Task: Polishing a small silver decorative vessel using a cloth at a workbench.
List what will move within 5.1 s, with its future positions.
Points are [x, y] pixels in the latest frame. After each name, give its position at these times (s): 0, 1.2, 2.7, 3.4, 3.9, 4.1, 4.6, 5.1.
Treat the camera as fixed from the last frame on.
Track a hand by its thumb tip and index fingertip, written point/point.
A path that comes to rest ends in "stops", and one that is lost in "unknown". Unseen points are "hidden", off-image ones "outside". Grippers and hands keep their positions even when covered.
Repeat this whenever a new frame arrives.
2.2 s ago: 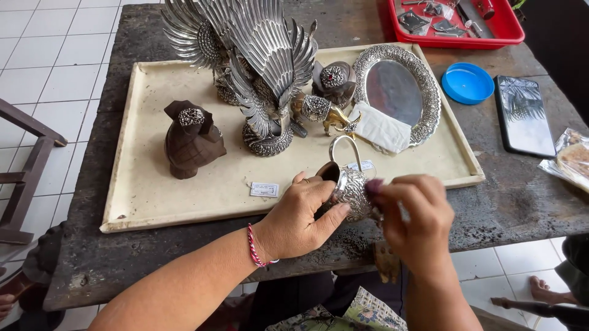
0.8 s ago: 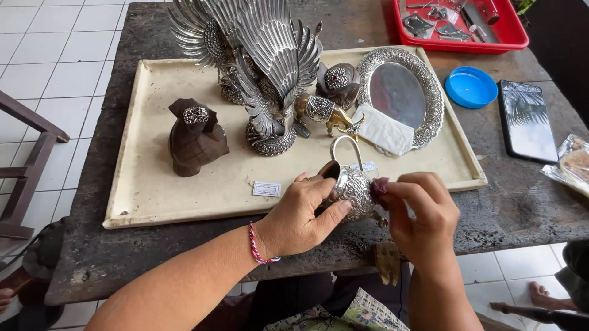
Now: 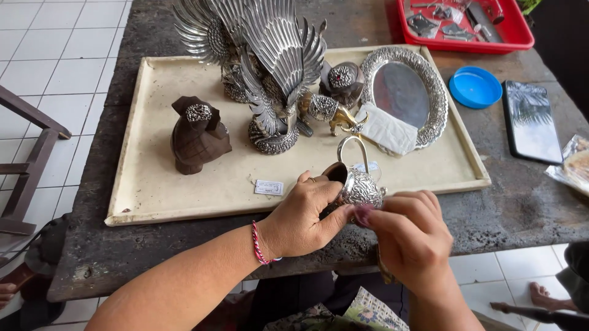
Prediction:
maroon polishing cloth: [363, 214] [387, 193] [382, 190] [386, 186] [364, 211] [386, 196] [371, 205] [385, 200]
right hand: [380, 213]/[366, 214] [401, 191]/[394, 199] [394, 189]/[388, 196] [395, 187]/[392, 187] [376, 211]/[370, 210] [400, 195]/[397, 199] [381, 202]/[376, 203] [393, 195]/[393, 204]

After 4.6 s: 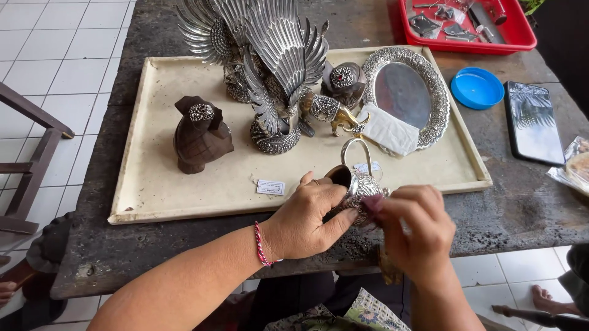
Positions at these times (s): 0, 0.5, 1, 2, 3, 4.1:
maroon polishing cloth: [372, 205] [386, 200] [384, 197] [388, 191] [392, 187] [367, 217]
right hand: [382, 202]/[377, 203] [394, 195]/[394, 204] [389, 192]/[390, 197] [401, 191]/[398, 192] [402, 185]/[398, 191] [379, 217]/[369, 219]

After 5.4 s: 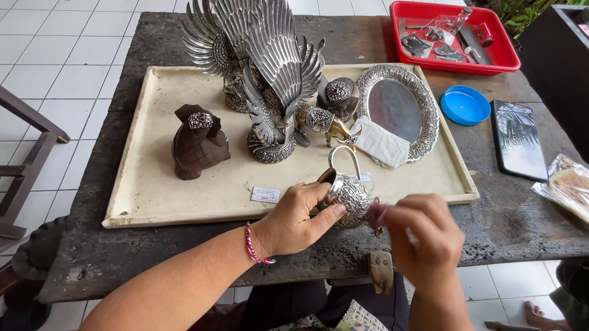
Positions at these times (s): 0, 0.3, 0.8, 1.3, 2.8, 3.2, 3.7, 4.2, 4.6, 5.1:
maroon polishing cloth: [377, 214] [386, 203] [364, 212] [370, 207] [373, 215] [375, 200] [363, 212] [369, 191] [379, 194] [370, 211]
left hand: [343, 208]/[322, 213] [344, 212]/[322, 216] [345, 216]/[325, 219] [346, 220]/[320, 222] [345, 219]/[322, 220] [345, 219]/[321, 221] [350, 220]/[326, 224] [347, 221]/[323, 223] [344, 207]/[331, 215] [339, 202]/[329, 215]
right hand: [389, 210]/[382, 215] [400, 201]/[396, 205] [362, 210]/[370, 214] [377, 202]/[374, 207] [382, 210]/[379, 219] [390, 197]/[388, 203] [369, 209]/[363, 216] [375, 191]/[377, 188] [390, 190]/[391, 198] [380, 207]/[375, 220]

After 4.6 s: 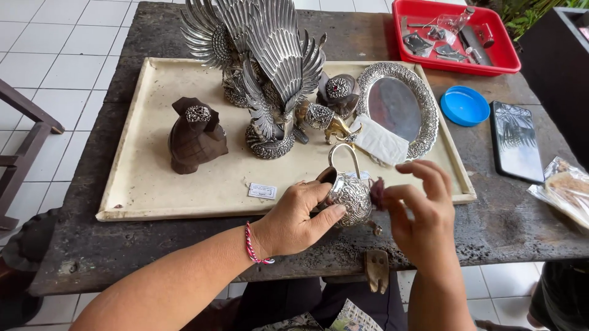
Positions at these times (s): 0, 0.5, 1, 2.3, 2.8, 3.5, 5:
maroon polishing cloth: [377, 193] [368, 210] [359, 211] [380, 189] [363, 201] [374, 213] [366, 212]
right hand: [389, 189]/[389, 197] [378, 206]/[373, 219] [370, 212]/[360, 221] [395, 189]/[391, 193] [378, 205]/[367, 213] [378, 208]/[377, 219] [384, 218]/[372, 220]

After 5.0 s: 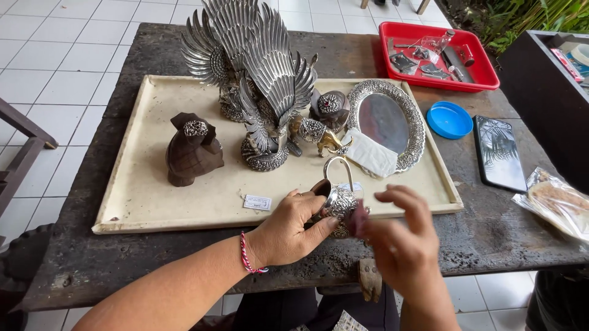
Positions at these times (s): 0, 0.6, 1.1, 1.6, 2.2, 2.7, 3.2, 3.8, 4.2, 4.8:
maroon polishing cloth: [358, 219] [367, 203] [352, 220] [370, 200] [351, 209] [365, 199] [346, 213] [367, 206] [359, 213] [367, 204]
right hand: [375, 224]/[364, 227] [380, 203]/[379, 208] [356, 227]/[354, 229] [380, 200]/[381, 203] [358, 214]/[353, 216] [376, 198]/[376, 198] [355, 218]/[349, 220] [379, 209]/[379, 213] [375, 217]/[371, 221] [378, 208]/[378, 206]

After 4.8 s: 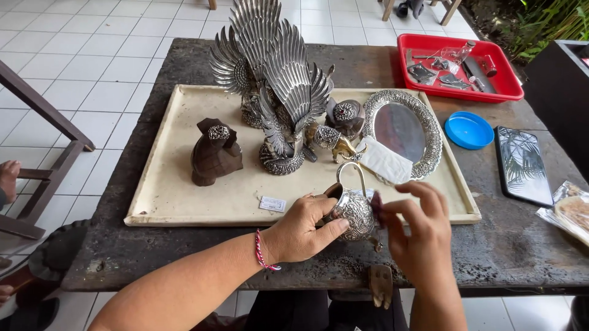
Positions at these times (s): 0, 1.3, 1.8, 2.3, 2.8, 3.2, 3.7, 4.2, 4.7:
maroon polishing cloth: [377, 208] [382, 221] [374, 216] [357, 210] [371, 199] [376, 205] [356, 210] [371, 201] [375, 209]
right hand: [388, 212]/[388, 210] [389, 214]/[390, 222] [383, 215]/[382, 223] [356, 215]/[360, 220] [383, 200]/[381, 199] [392, 207]/[389, 210] [359, 216]/[361, 216] [376, 201]/[380, 204] [384, 210]/[385, 214]

